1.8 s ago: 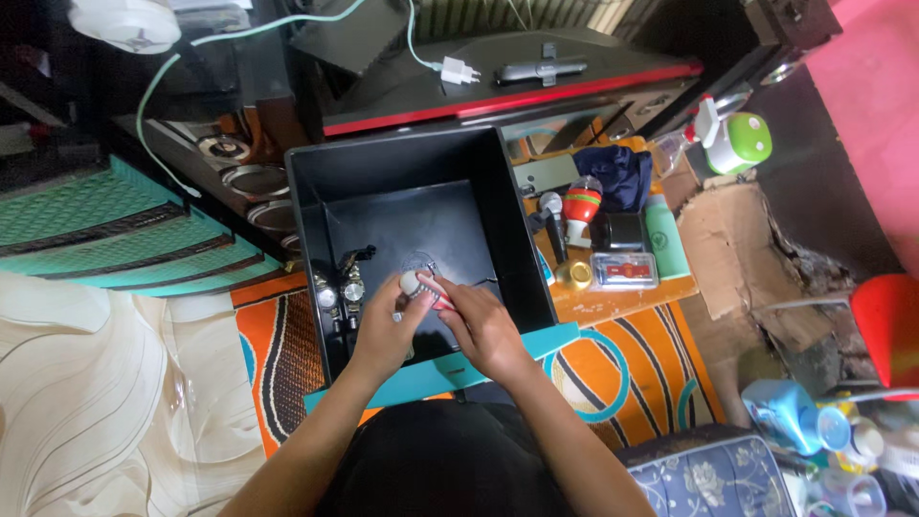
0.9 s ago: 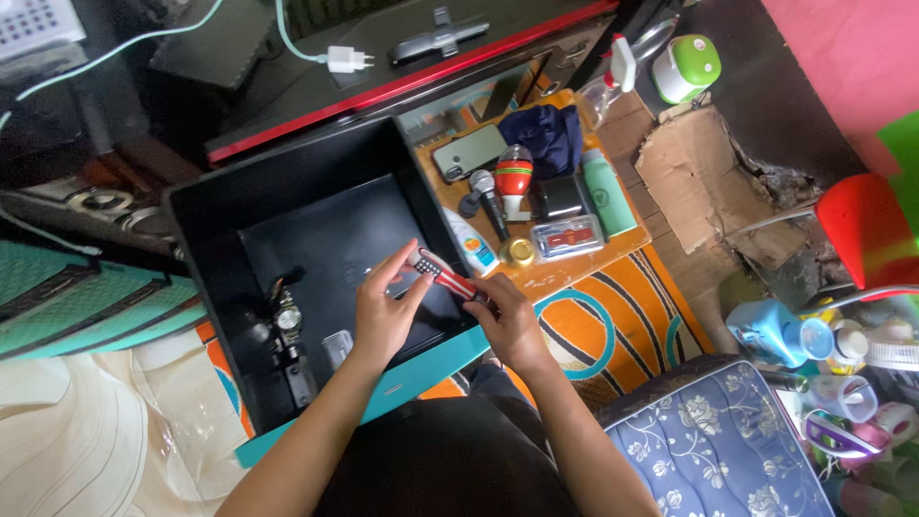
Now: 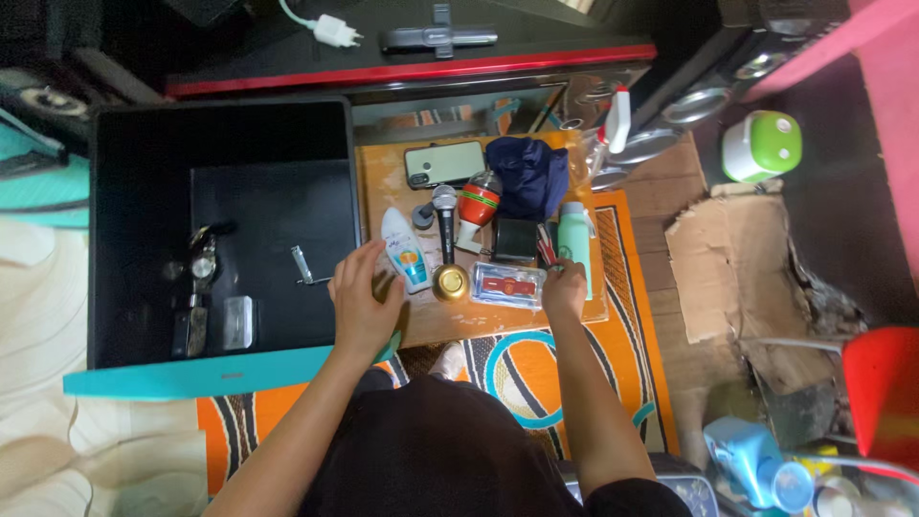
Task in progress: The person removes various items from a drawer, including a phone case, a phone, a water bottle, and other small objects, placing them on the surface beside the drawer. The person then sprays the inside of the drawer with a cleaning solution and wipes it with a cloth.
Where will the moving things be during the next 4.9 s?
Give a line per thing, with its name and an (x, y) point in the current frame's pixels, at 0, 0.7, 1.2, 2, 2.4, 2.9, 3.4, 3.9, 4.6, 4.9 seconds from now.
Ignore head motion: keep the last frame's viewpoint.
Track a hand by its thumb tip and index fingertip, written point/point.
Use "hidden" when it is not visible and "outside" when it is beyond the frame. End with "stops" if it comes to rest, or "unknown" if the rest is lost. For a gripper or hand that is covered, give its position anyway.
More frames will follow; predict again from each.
small red and white folding tool: (549, 247) hidden hidden hidden (530, 230) stops
thin metal tweezers: (316, 280) (316, 280) (290, 274) (293, 228) (249, 277) (306, 288) (439, 281) (450, 236) hidden hidden
left hand: (400, 281)/(382, 245) (263, 282)/(225, 251) (98, 248)/(37, 204) (76, 238)/(46, 203) (187, 297)/(209, 291) (245, 290)/(255, 277) (351, 271)/(354, 258) (323, 272)/(320, 258) (140, 247)/(108, 216) (114, 225)/(56, 175)
right hand: (555, 270)/(559, 261) (488, 233)/(489, 218) (292, 279)/(290, 251) (284, 243)/(290, 237) (234, 276)/(248, 261) (340, 292)/(339, 296) (454, 284)/(446, 277) (454, 243)/(450, 239) (375, 215)/(381, 203) (273, 238)/(285, 210)

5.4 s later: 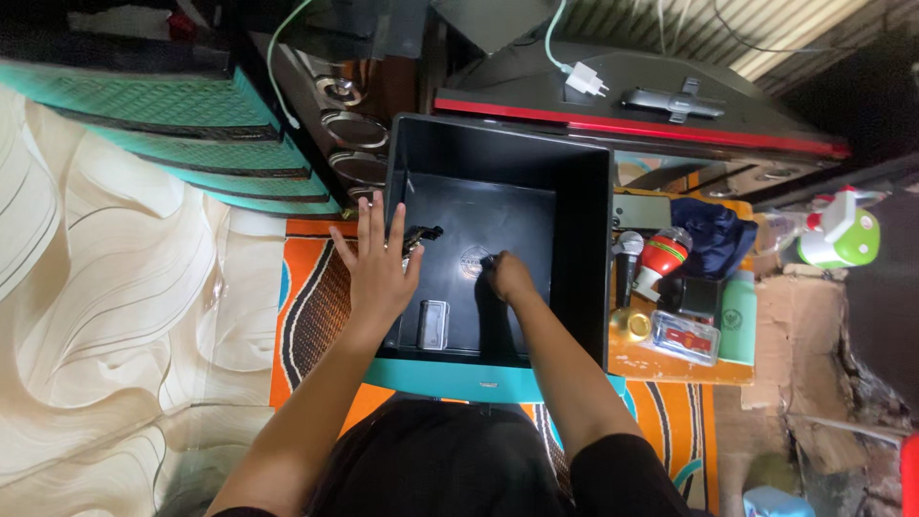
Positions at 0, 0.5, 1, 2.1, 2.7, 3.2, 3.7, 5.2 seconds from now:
silver nail clipper: (490, 264) (499, 302) hidden (649, 323) (597, 319) (637, 356) (626, 299) hidden
left hand: (421, 247)/(400, 205) (497, 290)/(507, 280) (557, 297)/(566, 298) (654, 333)/(650, 310) (597, 326)/(593, 310) (616, 333)/(622, 306) (569, 313)/(563, 285) (386, 227)/(364, 188)
right hand: (491, 269)/(498, 258) (500, 318)/(508, 296) (568, 341)/(583, 298) (646, 334)/(635, 330) (603, 333)/(600, 319) (631, 358)/(637, 348) (623, 301)/(628, 299) (423, 246)/(422, 224)

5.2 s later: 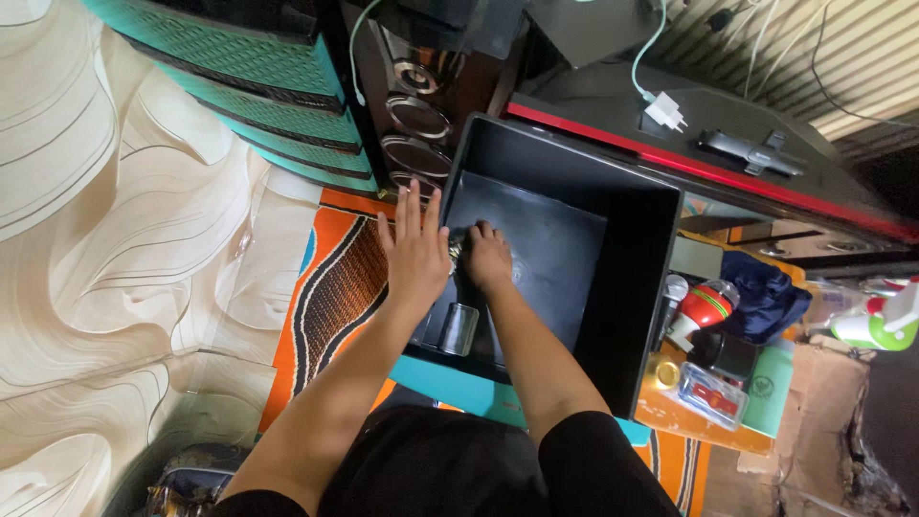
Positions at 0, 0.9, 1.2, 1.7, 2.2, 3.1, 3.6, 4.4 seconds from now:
black wristwatch: (465, 244) (573, 332) (612, 373) (664, 408) (700, 419) (653, 410) (664, 426) (708, 389)
left hand: (446, 230)/(434, 189) (551, 344)/(562, 312) (601, 374)/(589, 355) (660, 406)/(659, 397) (709, 431)/(701, 395) (653, 414)/(656, 402) (660, 433)/(662, 415) (710, 395)/(723, 385)
right hand: (467, 250)/(471, 228) (588, 348)/(587, 333) (645, 376)/(654, 368) (675, 443)/(698, 398) (699, 434)/(697, 392) (682, 440)/(692, 415) (675, 453)/(685, 444) (726, 404)/(717, 384)

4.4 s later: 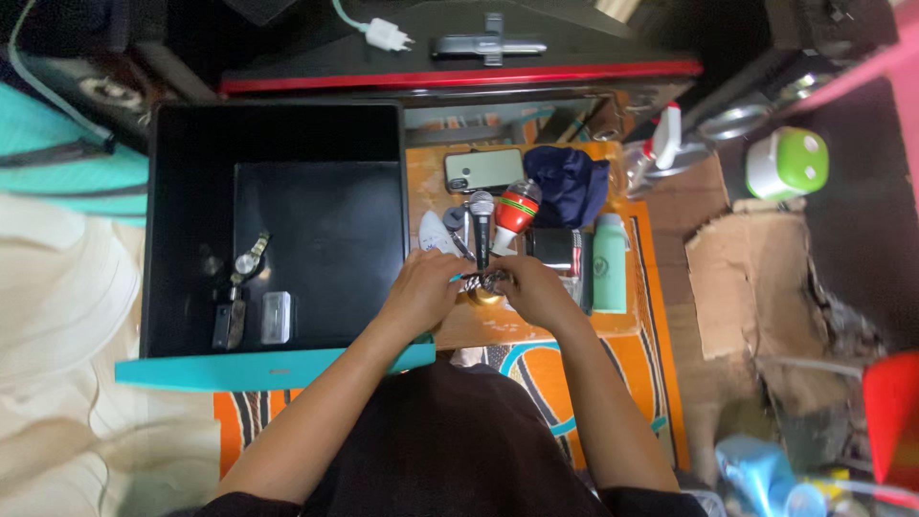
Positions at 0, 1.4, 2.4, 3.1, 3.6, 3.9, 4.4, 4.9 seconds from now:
black wristwatch: (490, 280) (465, 241) stops
silver and gold wristwatch: (246, 263) (246, 263) (313, 216) (348, 258) (414, 277) (443, 277) (404, 283) (310, 275)
left hand: (461, 283)/(472, 269) (180, 215)/(114, 177) (163, 208)/(116, 174) (325, 238)/(338, 219) (401, 248)/(416, 256) (402, 262)/(406, 248) (356, 275)/(380, 267) (279, 268)/(300, 259)
right hand: (500, 287)/(492, 272) (302, 232)/(295, 200) (306, 235)/(328, 211) (335, 284)/(355, 256) (399, 302)/(401, 236) (419, 303)/(427, 263) (411, 296)/(415, 288) (323, 278)/(333, 266)

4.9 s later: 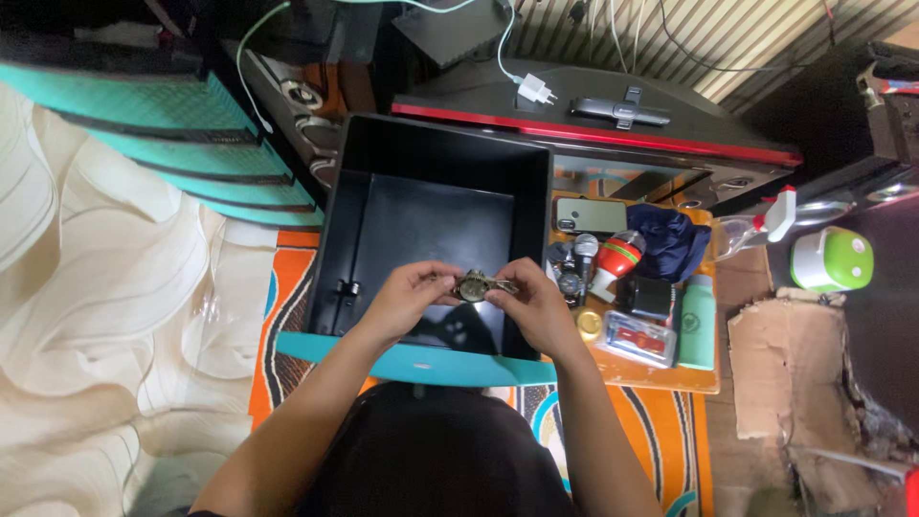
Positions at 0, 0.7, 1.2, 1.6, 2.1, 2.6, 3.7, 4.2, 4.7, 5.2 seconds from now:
silver and gold wristwatch: (472, 287) (419, 285) (418, 280) (445, 298) (451, 283) (403, 273) (427, 266) (565, 270) (606, 274) (600, 285)
left hand: (452, 277)/(465, 272) (419, 298)/(425, 289) (424, 296)/(445, 262) (432, 320)/(460, 303) (428, 269)/(430, 251) (399, 288)/(402, 238) (419, 256)/(423, 244) (501, 265)/(501, 242) (506, 269)/(499, 248) (429, 262)/(418, 244)
right hand: (489, 292)/(496, 283) (436, 274)/(443, 257) (422, 301)/(439, 240) (457, 299)/(469, 254) (449, 286)/(443, 282) (404, 268)/(397, 258) (417, 267)/(421, 264) (561, 277)/(563, 266) (599, 273)/(609, 269) (598, 259)/(616, 248)

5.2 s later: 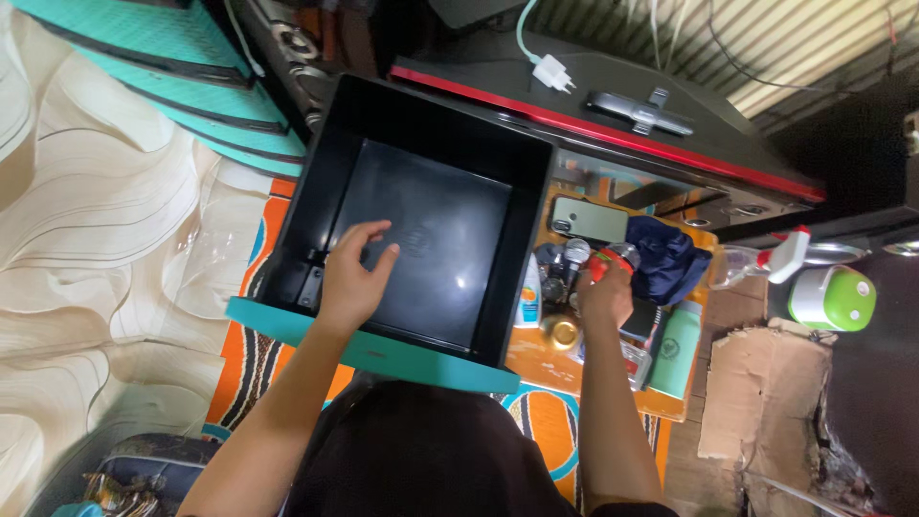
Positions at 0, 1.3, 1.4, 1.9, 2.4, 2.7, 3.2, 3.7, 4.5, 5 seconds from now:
small clear plastic case: hidden (398, 225) (401, 223) (390, 197) (566, 265) (547, 274) hidden hidden hidden hidden
left hand: (395, 248)/(388, 226) (294, 183)/(285, 134) (294, 183)/(288, 136) (398, 217)/(408, 217) (486, 253)/(488, 241) (442, 244)/(438, 225) (166, 216)/(115, 175) outside outside outside
right hand: (585, 271)/(607, 263) (389, 251)/(405, 222) (391, 252)/(412, 218) (379, 238)/(412, 175) (542, 272)/(598, 251) (531, 294)/(567, 273) (561, 233)/(613, 216) outside outside outside

